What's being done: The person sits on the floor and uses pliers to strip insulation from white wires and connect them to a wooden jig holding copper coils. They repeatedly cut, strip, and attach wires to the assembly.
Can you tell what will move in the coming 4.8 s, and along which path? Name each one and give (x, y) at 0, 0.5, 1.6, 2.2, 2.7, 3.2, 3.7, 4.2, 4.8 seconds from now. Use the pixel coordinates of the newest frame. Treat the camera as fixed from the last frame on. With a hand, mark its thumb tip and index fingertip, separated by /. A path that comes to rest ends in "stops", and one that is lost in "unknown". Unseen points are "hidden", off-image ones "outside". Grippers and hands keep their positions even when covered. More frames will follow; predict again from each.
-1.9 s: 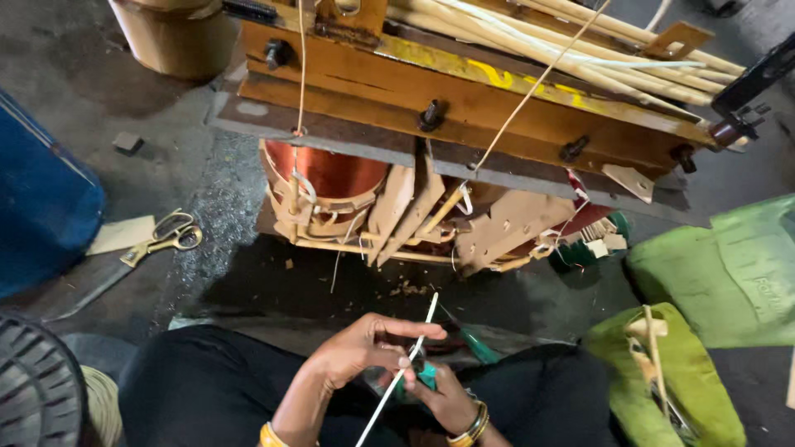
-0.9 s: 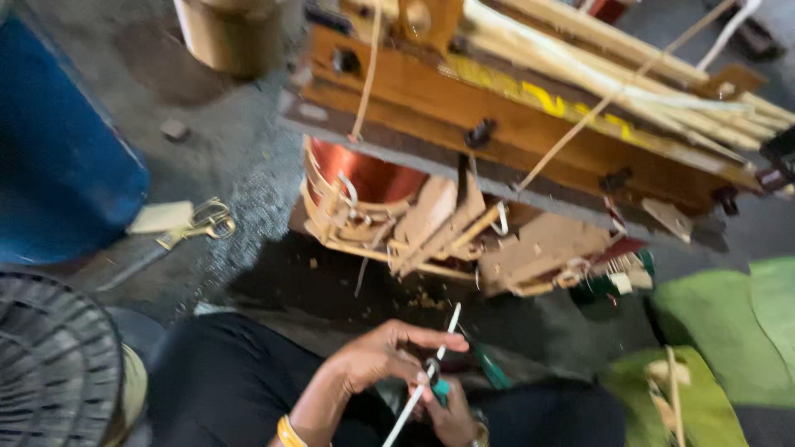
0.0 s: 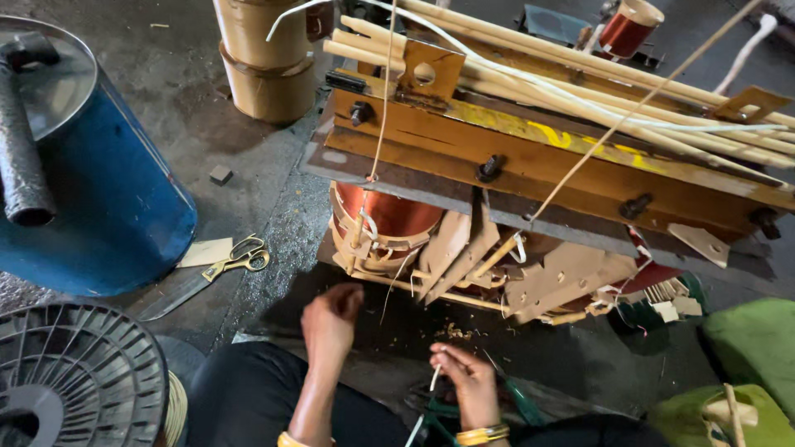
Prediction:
short white sleeve piece: (435, 376) (408, 348) (398, 347) (402, 329) (394, 318) (396, 305) (399, 296) (396, 294) (403, 296)
thin coil lead wire: (388, 298) (404, 291) (401, 293) (405, 289) (403, 281) (404, 279) (403, 277) (394, 309) (401, 313)
left hand: (360, 298)/(363, 291) (402, 310)/(405, 303) (399, 296)/(397, 291) (398, 277)/(397, 274) (400, 268)/(397, 263) (400, 267)/(397, 261) (404, 264)/(396, 260) (402, 268)/(400, 264) (403, 288)/(397, 281)
right hand: (442, 354)/(437, 347) (409, 337)/(408, 326) (403, 330)/(402, 321) (408, 313)/(408, 304) (400, 302)/(397, 301) (405, 289)/(398, 289) (408, 298)/(400, 296) (398, 325)/(394, 324) (403, 328)/(401, 328)

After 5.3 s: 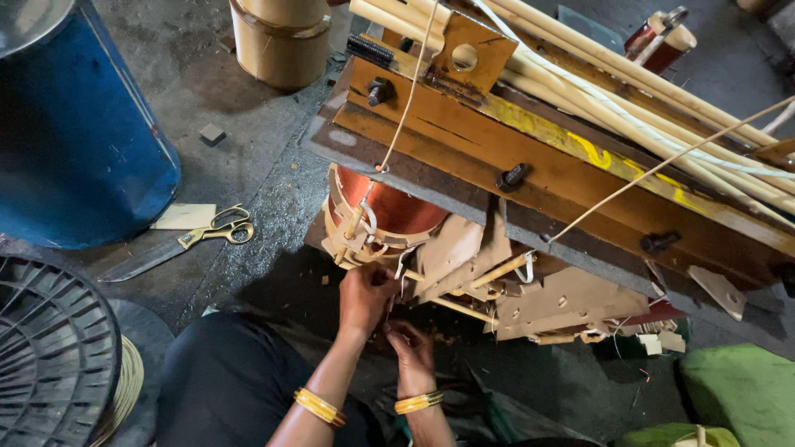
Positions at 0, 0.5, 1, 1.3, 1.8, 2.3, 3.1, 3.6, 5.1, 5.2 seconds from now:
short white sleeve piece: (394, 292) (398, 278) (396, 271) (395, 272) (399, 268) (398, 265) (398, 264) hidden hidden hidden
thin coil lead wire: (389, 312) (390, 312) (385, 313) (389, 312) (402, 310) (414, 302) (401, 288) hidden hidden hidden
right hand: (388, 332)/(387, 327) (388, 330)/(386, 327) (389, 335)/(390, 327) (394, 336)/(392, 326) (405, 333)/(401, 332) (419, 318)/(414, 322) (424, 310)/(421, 306) (392, 293)/(388, 288) (387, 296)/(381, 289) (383, 287)/(377, 280)

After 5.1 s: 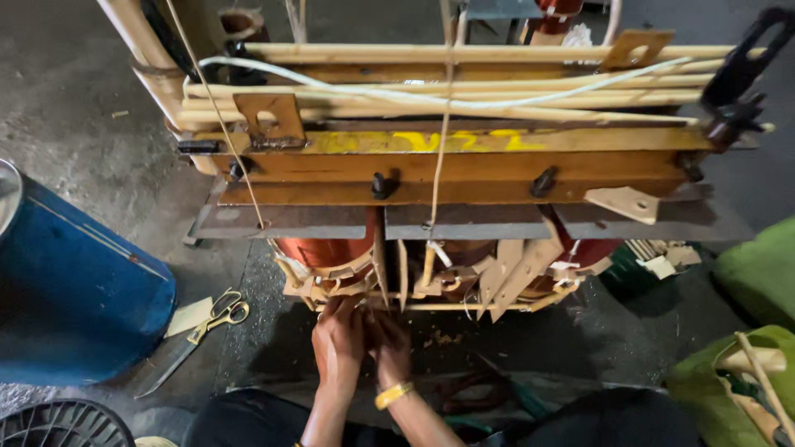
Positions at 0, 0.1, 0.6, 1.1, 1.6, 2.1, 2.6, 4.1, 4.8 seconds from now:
left hand: (357, 307)/(361, 296) (353, 305)/(356, 294) (352, 301)/(351, 294) (368, 305)/(358, 294) (361, 302)/(361, 298) (373, 315)/(376, 311) (365, 318)/(362, 309) (365, 306)/(360, 302) (350, 296)/(359, 296)
right hand: (372, 318)/(367, 314) (366, 311)/(360, 306) (363, 322)/(357, 309) (349, 334)/(357, 314) (383, 328)/(377, 310) (395, 329)/(394, 322) (381, 332)/(386, 322) (424, 371)/(418, 365) (419, 375)/(413, 370)

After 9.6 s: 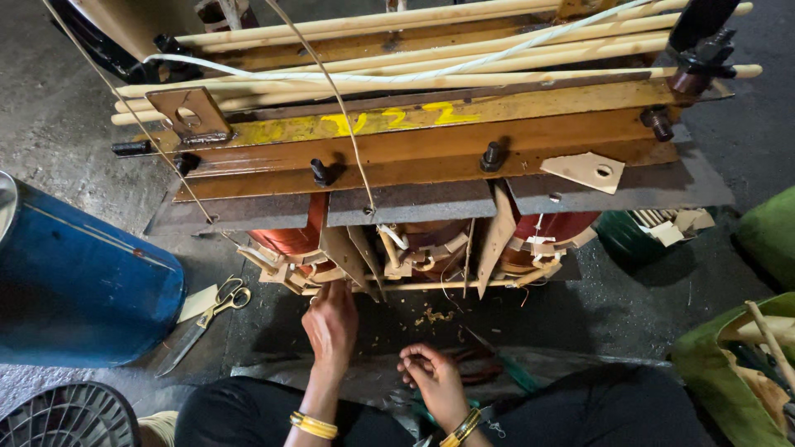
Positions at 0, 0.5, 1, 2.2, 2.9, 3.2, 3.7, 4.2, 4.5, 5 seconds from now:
right hand: (406, 360)/(401, 357) (405, 361)/(401, 357) (407, 362)/(402, 357) (404, 363)/(398, 360) (403, 364)/(400, 360) (404, 367)/(398, 363) (402, 364)/(399, 360) (400, 366)/(396, 361) (401, 368)/(397, 366) (422, 347)/(418, 344)

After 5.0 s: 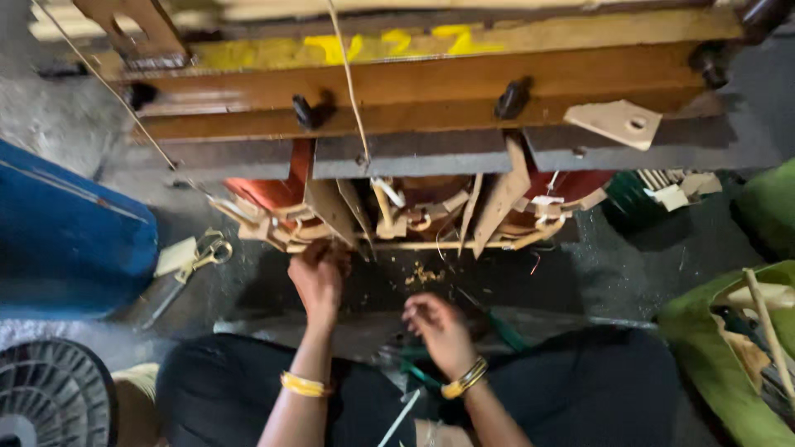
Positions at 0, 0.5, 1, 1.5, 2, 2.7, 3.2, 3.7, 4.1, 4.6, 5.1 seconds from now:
green-handled pliers: (502, 328) (502, 328) (497, 319) (468, 309) (394, 273) (376, 249) (366, 269) (360, 255) (382, 250) (392, 288) (376, 263)
thin coil lead wire: hidden hidden hidden hidden (340, 237) (354, 234) (359, 236) (360, 228) (368, 225) (353, 236) (361, 231)
left hand: (334, 245)/(340, 250) (328, 245)/(324, 242) (339, 245)/(340, 245) (339, 242)/(351, 244) (339, 254)/(335, 238) (358, 251)/(353, 236) (339, 257)/(342, 233) (346, 249)/(348, 228) (344, 249)/(347, 227) (339, 243)/(345, 231) (349, 235)/(351, 227)
right hand: (412, 311)/(407, 308) (433, 323)/(438, 310) (503, 336)/(518, 317) (471, 322)/(470, 316) (395, 271)/(396, 256) (390, 264)/(417, 258) (378, 282)/(385, 284) (370, 266)/(379, 271) (392, 263)/(402, 268) (401, 301)/(409, 293) (387, 273)/(391, 274)

